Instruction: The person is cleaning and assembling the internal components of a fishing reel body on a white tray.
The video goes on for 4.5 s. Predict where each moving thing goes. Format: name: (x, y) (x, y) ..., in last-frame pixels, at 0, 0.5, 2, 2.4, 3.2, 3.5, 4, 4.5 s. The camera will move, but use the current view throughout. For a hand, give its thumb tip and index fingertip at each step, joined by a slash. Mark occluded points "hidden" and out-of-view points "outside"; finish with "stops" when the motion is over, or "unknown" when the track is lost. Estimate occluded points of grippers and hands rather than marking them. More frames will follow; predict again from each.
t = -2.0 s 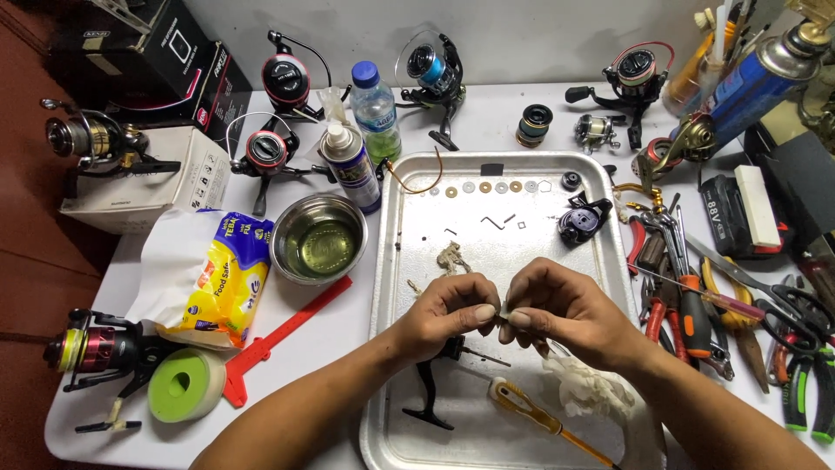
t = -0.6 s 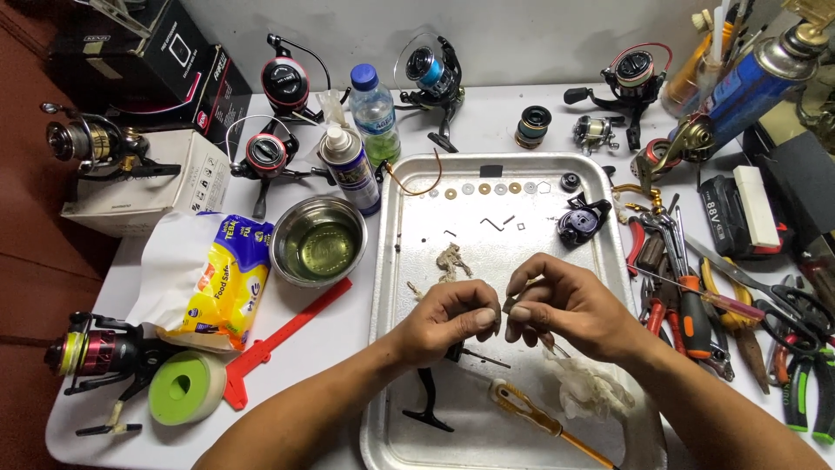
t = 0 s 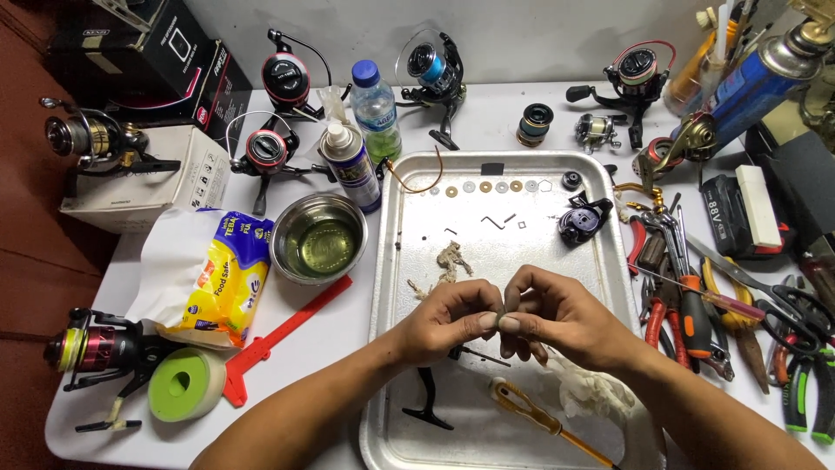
small dark green sandpaper strip: (501, 317) (510, 300) (507, 298) (497, 305) (498, 309) (496, 311) (505, 301) (495, 308)
left hand: (500, 319)/(504, 327) (497, 307)/(504, 316) (499, 310)/(502, 317) (502, 313)/(504, 320) (499, 312)/(505, 314) (503, 316)/(508, 319) (496, 305)/(501, 310) (504, 317)/(506, 321)
right hand: (504, 324)/(505, 317) (515, 304)/(515, 295) (510, 299)/(514, 307) (501, 310)/(506, 317) (504, 307)/(508, 316) (500, 313)/(506, 322) (510, 301)/(514, 311) (499, 309)/(505, 325)

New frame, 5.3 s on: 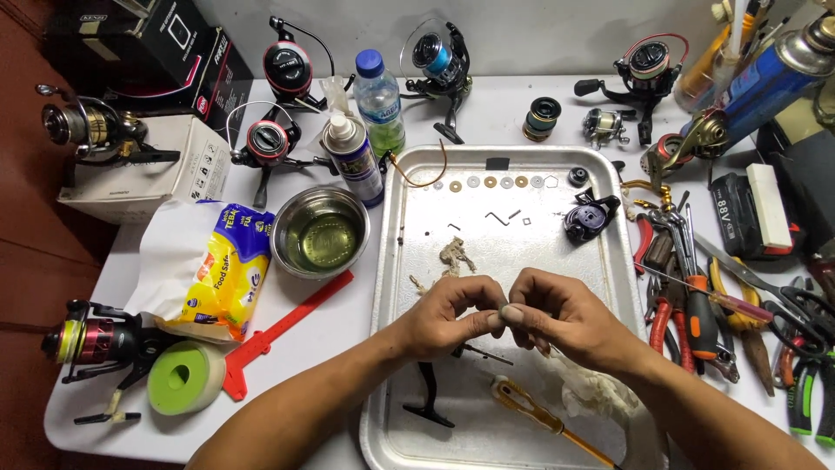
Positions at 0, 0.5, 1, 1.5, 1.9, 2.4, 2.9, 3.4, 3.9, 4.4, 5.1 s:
small dark green sandpaper strip: (502, 313) (518, 296) (505, 310) (517, 296) (509, 307) (498, 312) (511, 310) (502, 313) (507, 310) (499, 309) (507, 310)
right hand: (509, 311)/(513, 319) (526, 295)/(531, 307) (510, 308)/(518, 314) (523, 296)/(525, 303) (515, 307)/(520, 309) (503, 312)/(512, 314) (516, 307)/(526, 309) (506, 311)/(516, 315) (514, 307)/(523, 311) (504, 309)/(515, 318) (509, 308)/(518, 317)

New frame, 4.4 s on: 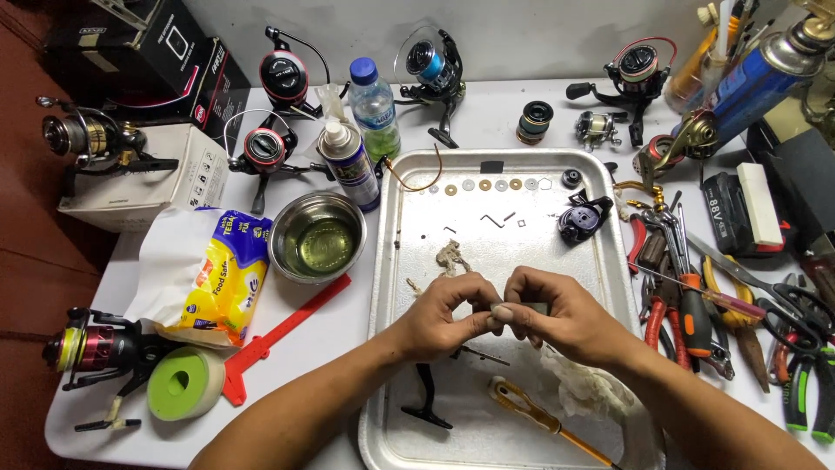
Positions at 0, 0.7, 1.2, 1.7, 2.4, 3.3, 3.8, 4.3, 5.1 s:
small dark green sandpaper strip: (494, 309) (503, 311) (516, 298) (502, 312) (503, 313) (507, 306) (493, 317) (506, 305) (493, 323)
right hand: (499, 309)/(511, 318) (504, 309)/(514, 317) (520, 294)/(526, 306) (505, 309)/(510, 318) (509, 311)/(518, 320) (515, 302)/(521, 311) (493, 313)/(504, 320) (515, 300)/(518, 312) (501, 314)/(508, 323)

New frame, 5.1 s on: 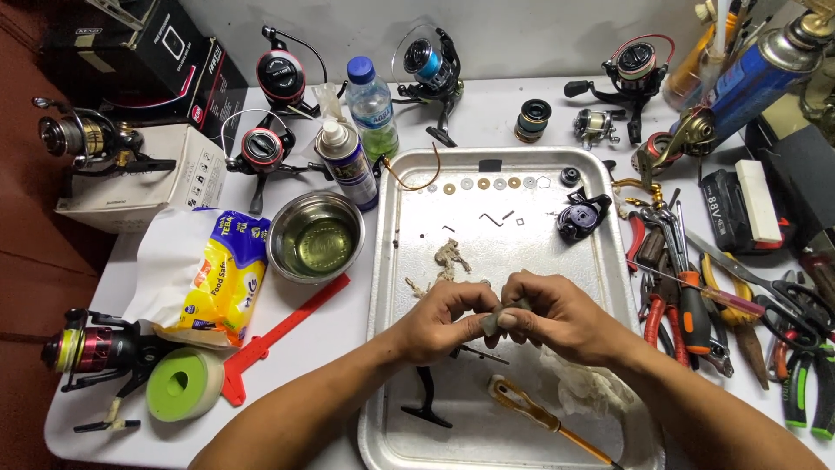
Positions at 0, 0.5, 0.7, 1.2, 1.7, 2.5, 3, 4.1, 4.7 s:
small dark green sandpaper strip: (492, 322) (501, 311) (504, 302) (500, 309) (494, 322) (504, 311) (503, 323) (497, 326) (509, 302)
left hand: (502, 319)/(505, 330) (500, 318)/(503, 329) (492, 308)/(497, 310) (497, 311)/(503, 308) (501, 322)/(504, 328) (499, 317)/(500, 316) (502, 320)/(504, 321) (506, 324)/(501, 328) (498, 310)/(502, 314)
right hand: (500, 313)/(506, 322) (504, 307)/(506, 314) (518, 291)/(514, 300) (510, 307)/(506, 301) (501, 322)/(504, 322) (508, 311)/(506, 311) (501, 326)/(508, 324) (500, 329)/(507, 329) (513, 304)/(517, 313)

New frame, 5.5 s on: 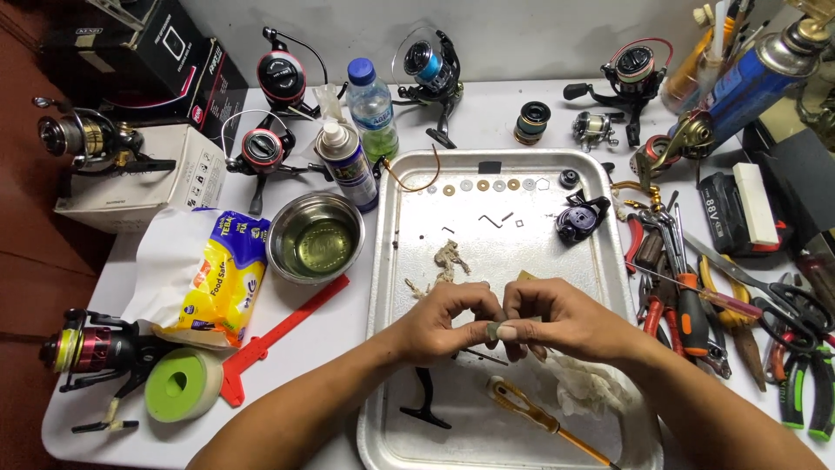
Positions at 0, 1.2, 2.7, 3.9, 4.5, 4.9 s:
small dark green sandpaper strip: (493, 330) (496, 325) (503, 311) (493, 330) (497, 324) (497, 322)
right hand: (498, 333)/(510, 339) (498, 329)/(507, 336) (510, 312)/(513, 320) (497, 332)/(500, 326) (501, 327)/(504, 324) (500, 324)/(508, 324)

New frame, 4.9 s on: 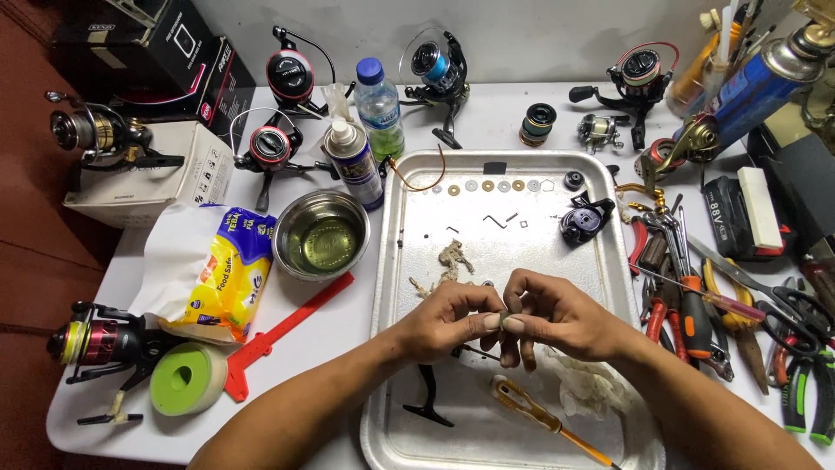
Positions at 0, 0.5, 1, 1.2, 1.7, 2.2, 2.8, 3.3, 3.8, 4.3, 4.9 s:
small dark green sandpaper strip: (502, 321) (506, 317) (503, 321) (505, 319) (504, 323) (504, 323) (502, 322) (502, 325) (525, 319) (504, 319) (504, 317)
left hand: (503, 320)/(503, 337) (499, 317)/(504, 334) (505, 320)/(505, 339) (505, 321)/(507, 340) (511, 326)/(508, 345) (507, 324)/(507, 341) (516, 325)/(515, 344) (513, 324)/(513, 342) (491, 310)/(499, 320) (502, 319)/(509, 327) (507, 318)/(512, 328)
right hand: (505, 323)/(512, 323) (510, 315)/(512, 317) (508, 326)/(514, 327) (509, 324)/(515, 325) (509, 329)/(516, 331) (509, 328)/(519, 330) (507, 327)/(517, 328) (506, 328)/(518, 330) (532, 317)/(524, 297) (506, 319)/(506, 316) (506, 318)/(509, 318)

